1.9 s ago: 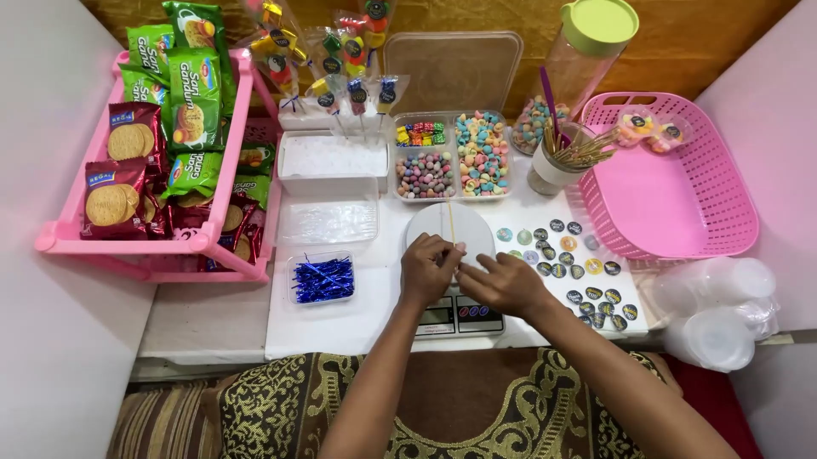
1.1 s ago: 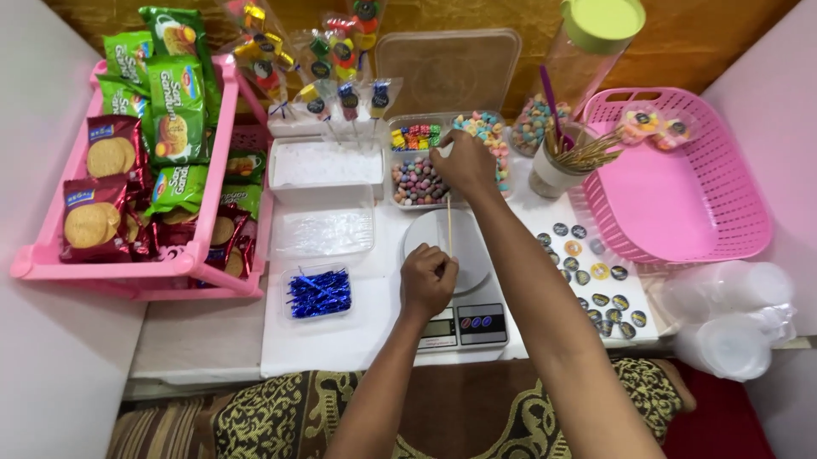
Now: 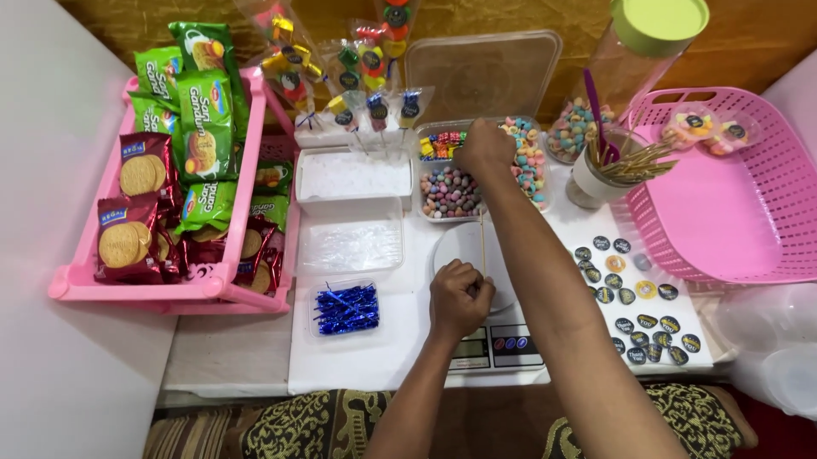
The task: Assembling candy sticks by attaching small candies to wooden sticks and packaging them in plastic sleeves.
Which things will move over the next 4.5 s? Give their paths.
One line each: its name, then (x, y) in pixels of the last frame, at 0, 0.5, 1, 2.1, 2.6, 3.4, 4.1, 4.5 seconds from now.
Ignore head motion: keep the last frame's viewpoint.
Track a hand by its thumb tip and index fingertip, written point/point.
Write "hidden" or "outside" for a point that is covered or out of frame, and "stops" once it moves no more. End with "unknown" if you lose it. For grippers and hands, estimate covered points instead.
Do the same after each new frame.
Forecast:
thin wooden stick: (484, 254) (472, 248) (469, 248) (499, 263) (498, 262) (496, 261) (487, 266) (484, 276)
green wrapped candy: hidden hidden (499, 252) (511, 212) (508, 214) (499, 228) (489, 241) (485, 250)
left hand: (485, 280)/(480, 299) (479, 273)/(472, 293) (475, 272)/(469, 294) (494, 291)/(485, 307) (497, 293)/(486, 309) (498, 286)/(487, 302) (493, 268)/(493, 278) (490, 265)/(487, 263)
right hand: (458, 154)/(476, 143) (465, 173)/(499, 163) (487, 256)/(510, 252) (510, 224)/(516, 208) (507, 227)/(512, 209) (507, 230)/(506, 208) (498, 240)/(494, 220) (496, 244)/(492, 224)

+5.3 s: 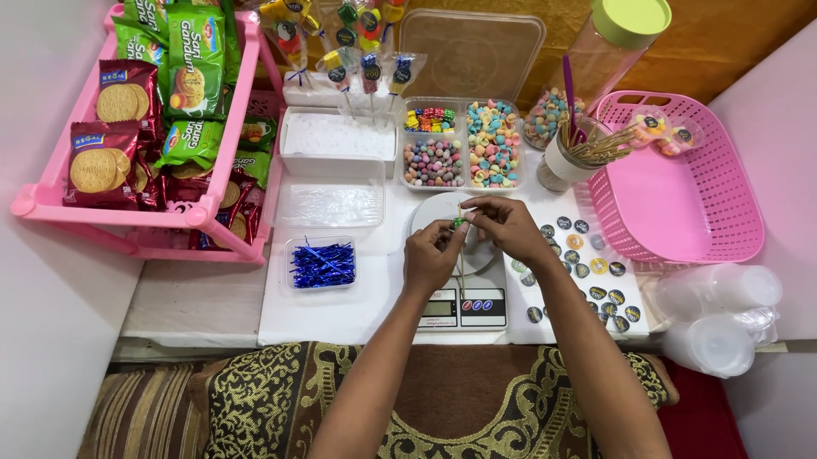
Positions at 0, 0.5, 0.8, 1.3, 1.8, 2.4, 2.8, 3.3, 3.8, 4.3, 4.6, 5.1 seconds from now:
green wrapped candy: (457, 223) (464, 232) (466, 235) (463, 237) (459, 240) (463, 236) (461, 235) (461, 236) (460, 235) (460, 232) stops
yellow wrapped candy: hidden hidden hidden hidden hidden (459, 165) (475, 191) (474, 210) (469, 211) stops
right hand: (470, 217)/(463, 205) (461, 164)/(459, 162) (433, 134)/(435, 134) (418, 123)/(424, 124) (417, 121)/(426, 119) (459, 169)/(466, 160) (475, 191)/(478, 187) (477, 203)/(468, 194) (473, 206)/(469, 198) (469, 207)/(467, 200) (465, 213)/(463, 207) (466, 219)/(462, 206)

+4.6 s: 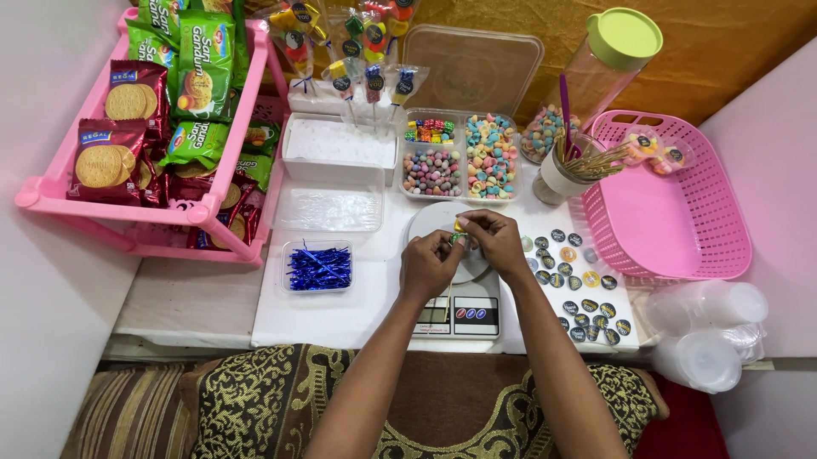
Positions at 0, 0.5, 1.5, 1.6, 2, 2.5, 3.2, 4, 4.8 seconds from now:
thin wooden stick: (452, 261) (452, 272) (452, 262) (453, 260) (453, 259) (452, 272) (452, 277) (469, 268) (474, 269)
left hand: (460, 242)/(457, 248) (459, 237)/(458, 243) (461, 242)/(460, 245) (465, 242)/(461, 244) (470, 247)/(458, 249) (458, 257)/(448, 221) (455, 254)/(449, 220) (459, 247)/(448, 222) (467, 248)/(455, 229)
right hand: (460, 221)/(459, 216) (461, 227)/(457, 214) (462, 229)/(464, 205) (464, 227)/(465, 205) (465, 228)/(466, 207) (458, 241)/(452, 223) (477, 280)/(479, 283) (483, 293)/(484, 290) (472, 235)/(484, 232)

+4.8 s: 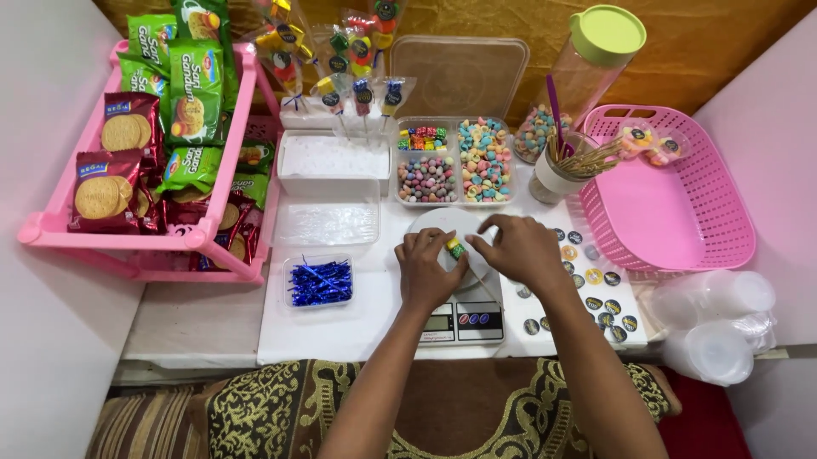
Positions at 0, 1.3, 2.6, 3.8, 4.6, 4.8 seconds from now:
thin wooden stick: (475, 274) hidden (464, 280) (454, 283) (455, 269) (455, 264)
yellow wrapped candy: (452, 242) (451, 244) (461, 238) (453, 238) (464, 231) (463, 229)
right hand: (470, 241)/(482, 237) (419, 136)/(428, 138) (466, 214)/(460, 204) (456, 224)/(456, 217) (466, 229)/(469, 214) (466, 228)/(467, 213)

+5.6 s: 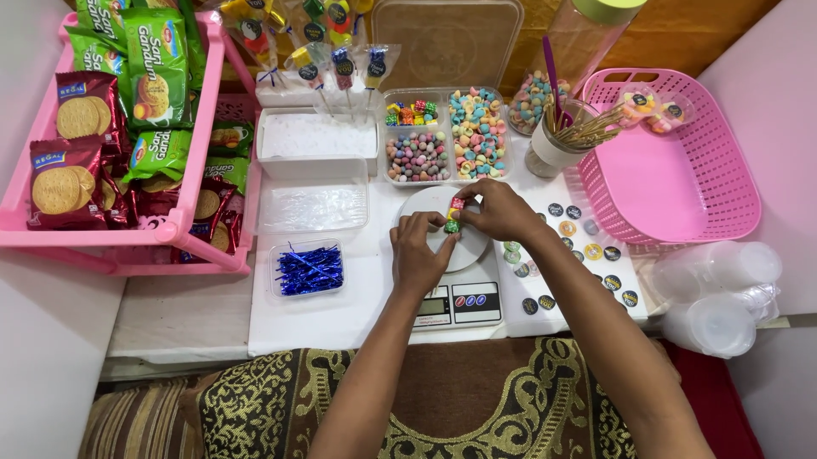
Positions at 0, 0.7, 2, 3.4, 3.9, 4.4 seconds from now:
thin wooden stick: (449, 238) (450, 239) (459, 247) (467, 228) stops
yellow wrapped candy: (454, 214) (453, 214) (452, 210) (437, 219) stops
pink-red wrapped candy: (457, 203) (455, 202) (450, 198) (425, 216) stops
left hand: (455, 236)/(444, 224) (460, 238)/(444, 227) (445, 239)/(441, 229) (454, 231)/(423, 201) stops
right hand: (459, 213)/(460, 197) (458, 215)/(459, 196) (452, 230)/(451, 175) (492, 246)/(495, 227) (493, 246)/(487, 235) (495, 247)/(490, 232)

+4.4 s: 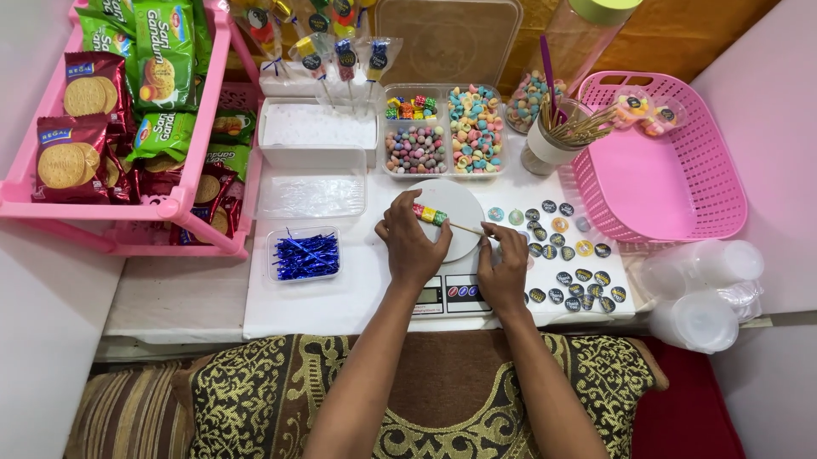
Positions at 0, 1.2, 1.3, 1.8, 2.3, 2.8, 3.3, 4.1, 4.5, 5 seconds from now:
clear plastic sleeve: hidden hidden hidden hidden hidden hidden (349, 126) (431, 225) (401, 186) (412, 201)
left hand: (446, 223)/(419, 194) (440, 221)/(413, 196) (440, 219)/(412, 193) (433, 224)/(405, 192) (323, 199)/(318, 173) (298, 193)/(299, 174) (347, 137)/(352, 141) (453, 239)/(451, 219) (439, 205)/(437, 207) (447, 212)/(443, 224)
right hand: (488, 240)/(483, 225) (492, 243)/(515, 210) (513, 243)/(517, 213) (438, 255)/(462, 214) (439, 254)/(464, 215) (444, 252)/(462, 221) (445, 254)/(456, 242) (459, 228)/(463, 242) (459, 235)/(463, 235) (461, 227)/(470, 228)

